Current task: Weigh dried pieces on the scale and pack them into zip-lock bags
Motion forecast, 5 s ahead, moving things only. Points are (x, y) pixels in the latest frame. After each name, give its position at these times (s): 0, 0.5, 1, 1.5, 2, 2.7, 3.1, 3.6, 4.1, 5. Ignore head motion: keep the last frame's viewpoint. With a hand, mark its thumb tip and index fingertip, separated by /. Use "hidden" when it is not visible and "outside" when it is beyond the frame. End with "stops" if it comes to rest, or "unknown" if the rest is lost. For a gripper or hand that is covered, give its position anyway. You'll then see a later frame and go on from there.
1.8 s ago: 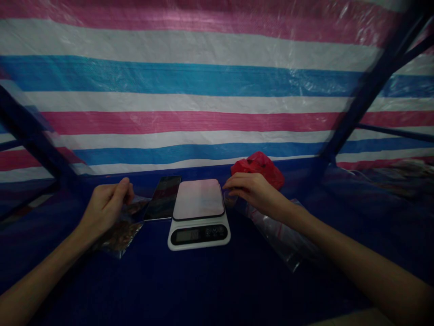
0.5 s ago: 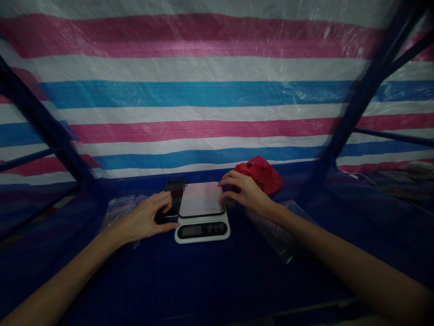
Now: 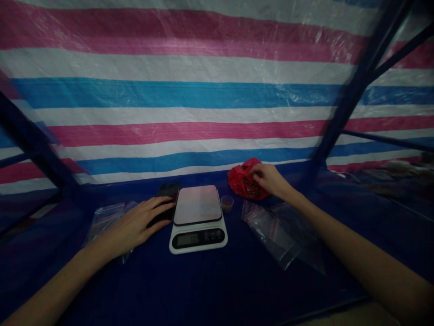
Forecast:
left hand: (169, 221)/(176, 205) (164, 214)/(171, 203) (155, 202)/(159, 203) unknown
right hand: (256, 175)/(248, 177) (247, 185)/(242, 186) (251, 186)/(244, 187) (252, 167)/(246, 167) (228, 198)/(221, 201) (232, 188)/(224, 192) (250, 203)/(246, 204) (246, 201)/(242, 200) (235, 190)/(225, 192) (234, 201)/(236, 200)

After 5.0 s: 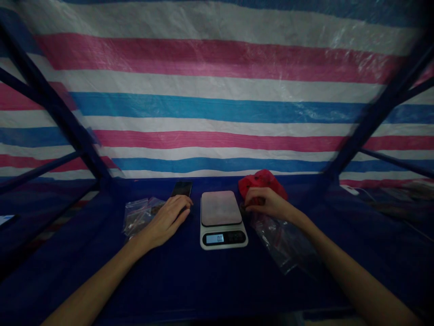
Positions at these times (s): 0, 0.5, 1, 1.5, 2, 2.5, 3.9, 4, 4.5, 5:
left hand: (189, 210)/(192, 210) (186, 210)/(190, 210) (176, 196)/(177, 199) (200, 215)/(200, 219) (195, 216)/(197, 219) (193, 213)/(193, 215) stops
right hand: (245, 209)/(246, 208) (268, 190)/(261, 193) (263, 189)/(263, 190) (262, 185)/(260, 185) (261, 185)/(256, 180) (267, 189)/(257, 183) (245, 205)/(242, 206) (245, 205)/(243, 208) (275, 184)/(268, 188) (269, 196)/(258, 192)

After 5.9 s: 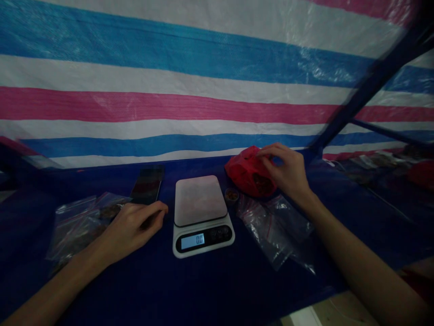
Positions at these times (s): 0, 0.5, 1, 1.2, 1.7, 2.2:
left hand: (162, 214)/(169, 214) (161, 213)/(168, 212) (164, 215)/(168, 214) (165, 215)/(167, 215) (159, 205)/(160, 208) (158, 204)/(157, 208)
right hand: (263, 158)/(256, 160) (232, 185)/(229, 183) (252, 178)/(249, 182) (252, 172)/(245, 169) (253, 168)/(243, 167) (239, 184)/(234, 185)

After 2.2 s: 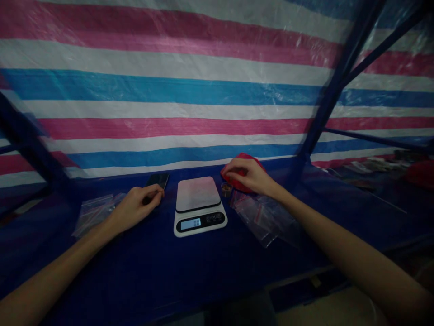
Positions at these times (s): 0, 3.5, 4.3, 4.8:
right hand: (227, 174)/(224, 175) (227, 178)/(220, 166) (224, 182)/(221, 169) (225, 176)/(224, 166)

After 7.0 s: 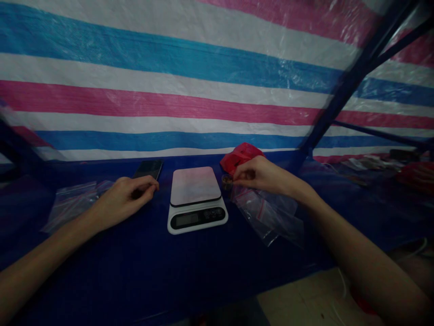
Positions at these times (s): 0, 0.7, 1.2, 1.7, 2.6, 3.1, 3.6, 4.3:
small clear plastic cup: (227, 183) (227, 183) (227, 183) (227, 183) (202, 173) (199, 183) stops
left hand: (156, 189)/(158, 193) (151, 183)/(151, 187) (150, 182)/(150, 187) (155, 187)/(154, 192) (146, 183)/(148, 186) (152, 187)/(157, 190) (146, 184)/(152, 185) (147, 188)/(153, 186)
right hand: (233, 184)/(233, 185) (230, 179)/(228, 178) (223, 214)/(223, 218) (221, 207)/(226, 216) (201, 184)/(187, 154) (242, 161)/(235, 162) (242, 181)/(238, 184) (245, 176)/(243, 180)

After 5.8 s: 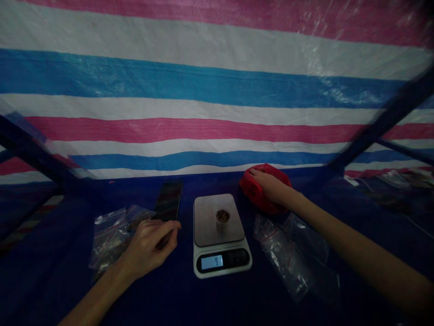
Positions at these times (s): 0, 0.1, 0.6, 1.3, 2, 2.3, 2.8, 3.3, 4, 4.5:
brown dried piece: hidden hidden (271, 156) (218, 204) (222, 204) (223, 208) (221, 214) stops
left hand: (175, 228)/(182, 227) (174, 226)/(181, 226) (176, 229)/(183, 228) (175, 230)/(182, 230) (175, 230)/(181, 231) (175, 231)/(182, 231) (176, 232)/(183, 232) (175, 231)/(182, 232) (170, 219)/(173, 219) (184, 223)/(188, 226)
right hand: (259, 181)/(244, 177) (258, 180)/(244, 177) (270, 163)/(271, 159) (222, 210)/(219, 212) (224, 212)/(221, 211) (227, 213)/(222, 214) (222, 219)/(219, 217) (236, 202)/(231, 197) (281, 224)/(275, 221) (275, 224)/(274, 228)

